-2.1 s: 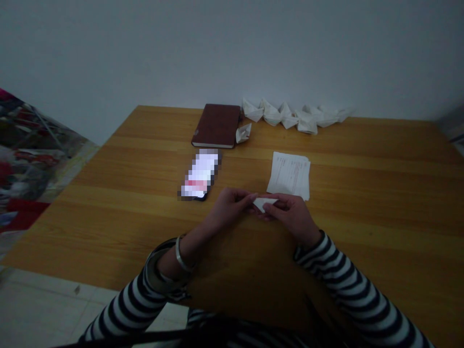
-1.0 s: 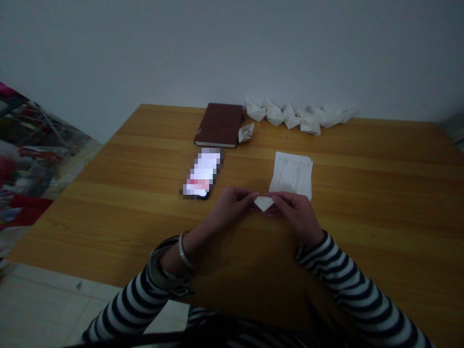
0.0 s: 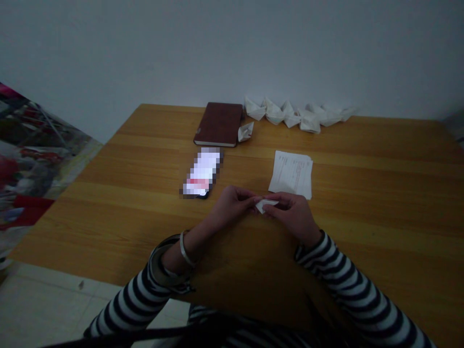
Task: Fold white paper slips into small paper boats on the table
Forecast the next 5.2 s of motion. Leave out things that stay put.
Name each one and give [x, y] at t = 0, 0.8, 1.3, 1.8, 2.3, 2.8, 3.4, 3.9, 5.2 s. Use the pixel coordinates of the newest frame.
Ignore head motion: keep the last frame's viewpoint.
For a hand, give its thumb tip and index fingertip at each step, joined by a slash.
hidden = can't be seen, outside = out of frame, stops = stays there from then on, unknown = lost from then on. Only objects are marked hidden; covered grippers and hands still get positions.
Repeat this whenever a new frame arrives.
folded white paper boat: [264, 205] [268, 206] [268, 203] [268, 204] [271, 199] [273, 198] [273, 194] [266, 200] [261, 207]
left hand: [262, 200]/[263, 205] [266, 200]/[262, 210] [258, 187]/[260, 206] [263, 196]/[253, 211] [266, 205]/[264, 211] [271, 207]/[279, 201] [271, 210]/[278, 198] [263, 198]/[272, 193] [261, 197]/[262, 201]
right hand: [262, 207]/[262, 200] [264, 206]/[259, 188] [269, 200]/[264, 185] [270, 198]/[264, 185] [278, 194]/[277, 173] [272, 197]/[264, 184] [269, 198]/[266, 178] [272, 199]/[265, 193] [264, 204]/[266, 200]

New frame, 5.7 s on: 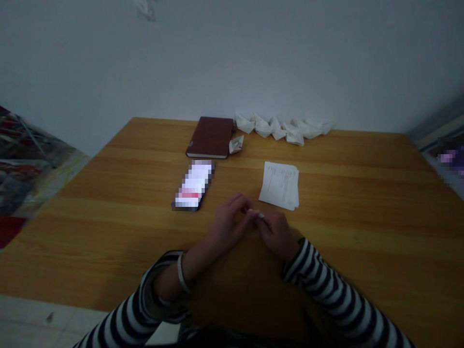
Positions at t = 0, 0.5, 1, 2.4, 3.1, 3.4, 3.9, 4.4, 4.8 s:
folded white paper boat: [255, 214] [256, 208] [255, 209] [255, 206] [254, 205] [255, 206] [254, 210] [255, 202] [254, 206]
left hand: [254, 213]/[250, 217] [254, 211]/[253, 220] [253, 218]/[255, 217] [255, 214]/[258, 205] [253, 211]/[256, 206] [253, 210]/[256, 204] [249, 205]/[251, 203] [251, 207]/[238, 205] [257, 218]/[249, 212]
right hand: [252, 217]/[251, 231] [255, 211]/[257, 230] [258, 206]/[258, 213] [258, 208]/[254, 205] [259, 208]/[255, 206] [260, 207]/[256, 205] [263, 205]/[259, 204] [270, 198]/[269, 200] [269, 199]/[261, 198]

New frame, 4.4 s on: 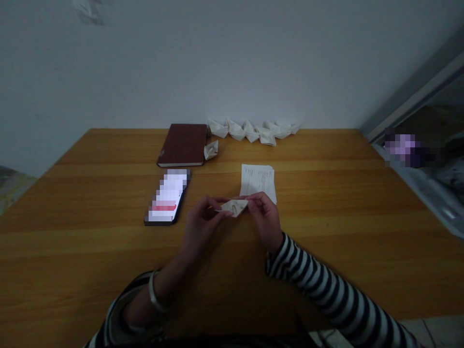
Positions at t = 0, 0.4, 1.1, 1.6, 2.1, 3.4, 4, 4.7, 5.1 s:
folded white paper boat: [234, 207] [234, 210] [239, 209] [236, 209] [237, 212] [233, 212] [233, 214] [231, 220] [234, 214]
left hand: [230, 212]/[218, 212] [238, 222]/[229, 217] [237, 222]/[235, 206] [237, 223]/[236, 207] [235, 223]/[236, 215] [227, 216]/[230, 215] [229, 208]/[233, 205] [230, 221]/[233, 222] [230, 218]/[235, 213]
right hand: [248, 201]/[247, 202] [247, 201]/[240, 201] [241, 210]/[243, 202] [238, 215]/[239, 203] [241, 212]/[243, 206] [243, 215]/[237, 213] [244, 215]/[235, 217] [241, 217]/[236, 219] [245, 213]/[238, 216]

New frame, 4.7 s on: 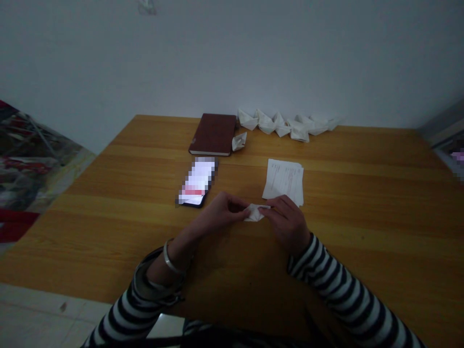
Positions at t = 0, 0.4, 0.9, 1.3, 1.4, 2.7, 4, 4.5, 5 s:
folded white paper boat: [254, 213] [258, 207] [257, 202] [257, 201] [257, 201] [263, 207] stops
left hand: [253, 214]/[256, 215] [253, 211]/[258, 206] [258, 214]/[259, 193] [251, 207]/[247, 203] [252, 207]/[248, 203] [260, 215]/[265, 199] [253, 209]/[254, 210] [251, 208]/[254, 208] [263, 211]/[258, 209]
right hand: [265, 211]/[259, 213] [269, 208]/[261, 209] [271, 204]/[265, 206] [266, 210]/[260, 211] [265, 211]/[260, 211] [269, 200]/[265, 211] [266, 212]/[265, 211] [265, 207]/[263, 205] [267, 205]/[262, 210]

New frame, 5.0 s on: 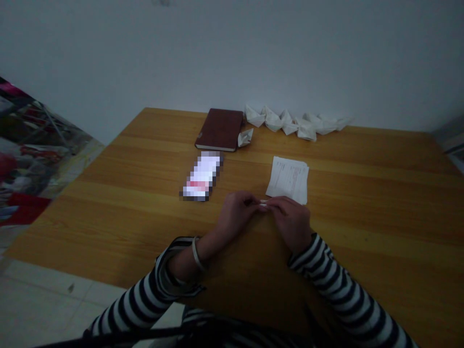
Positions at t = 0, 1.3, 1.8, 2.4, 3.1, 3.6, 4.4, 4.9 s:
left hand: [266, 208]/[261, 206] [267, 206]/[270, 193] [264, 208]/[274, 200] [260, 211]/[267, 211] [261, 203]/[263, 201] [262, 204]/[264, 189] [263, 207]/[256, 217] [254, 205]/[255, 211]
right hand: [271, 202]/[265, 206] [272, 198]/[270, 195] [267, 204]/[266, 200] [266, 209]/[266, 206] [267, 204]/[266, 205] [268, 200]/[268, 201] [264, 202]/[269, 185] [265, 202]/[268, 189]

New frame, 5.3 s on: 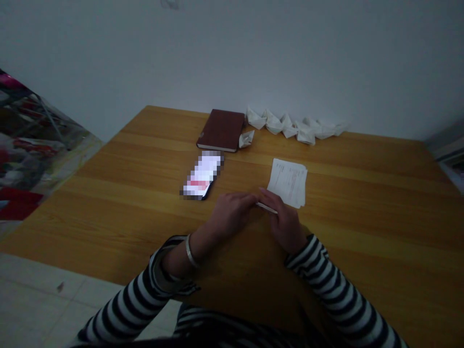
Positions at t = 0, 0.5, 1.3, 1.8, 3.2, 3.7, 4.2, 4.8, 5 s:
folded white paper boat: [266, 207] [263, 207] [265, 204] [261, 196] [257, 193] [260, 200] stops
left hand: [254, 206]/[260, 204] [258, 208]/[266, 208] [261, 210]/[265, 201] [260, 195]/[257, 197] [255, 197]/[256, 198] [258, 201]/[257, 200] [261, 199]/[258, 209] stops
right hand: [271, 211]/[259, 190] [268, 209]/[258, 189] [271, 208]/[265, 186] [269, 200]/[260, 191] [264, 203]/[257, 198] [267, 204]/[266, 202] [263, 206]/[258, 203] stops

